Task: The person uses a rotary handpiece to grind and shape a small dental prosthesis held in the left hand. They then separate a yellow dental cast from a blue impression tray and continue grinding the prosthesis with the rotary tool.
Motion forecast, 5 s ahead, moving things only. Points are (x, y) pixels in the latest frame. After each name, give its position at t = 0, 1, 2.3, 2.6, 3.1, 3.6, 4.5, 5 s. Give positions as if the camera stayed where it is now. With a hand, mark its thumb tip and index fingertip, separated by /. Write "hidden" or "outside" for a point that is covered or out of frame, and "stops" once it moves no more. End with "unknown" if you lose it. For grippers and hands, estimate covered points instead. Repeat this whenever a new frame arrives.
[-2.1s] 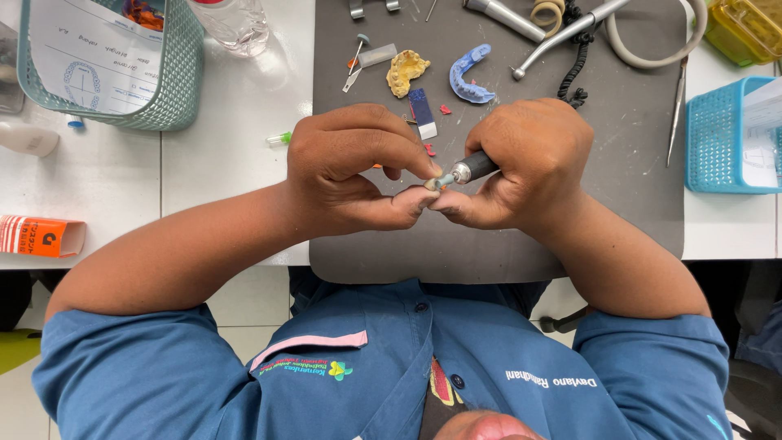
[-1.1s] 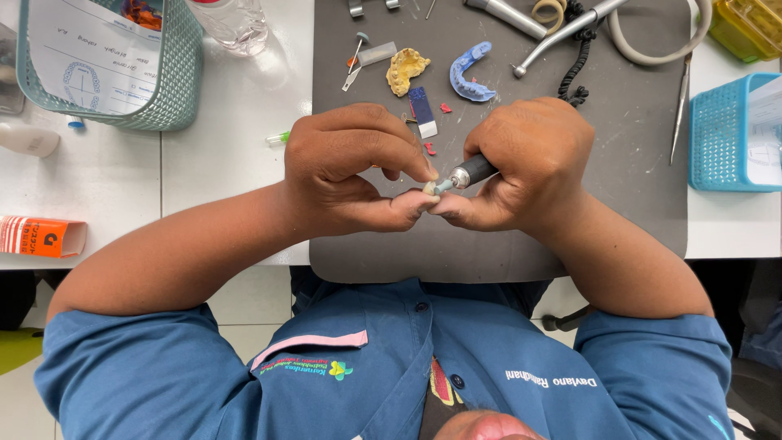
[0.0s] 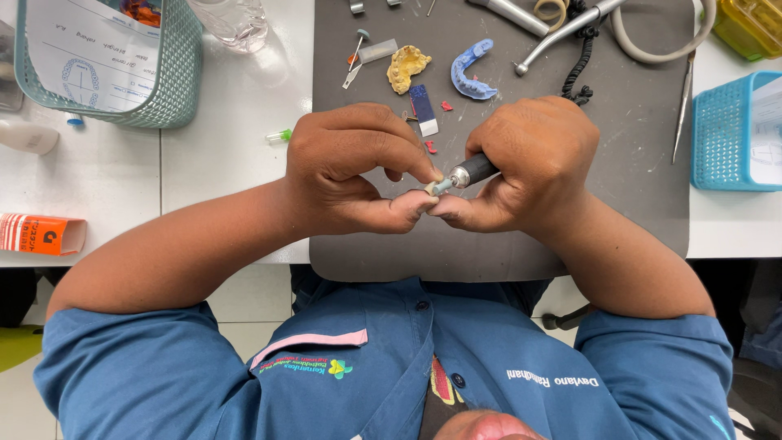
left hand: (432, 200)/(427, 178) (434, 198)/(427, 176) (431, 188)/(423, 163) (431, 194)/(423, 169) (431, 197)/(425, 175) stops

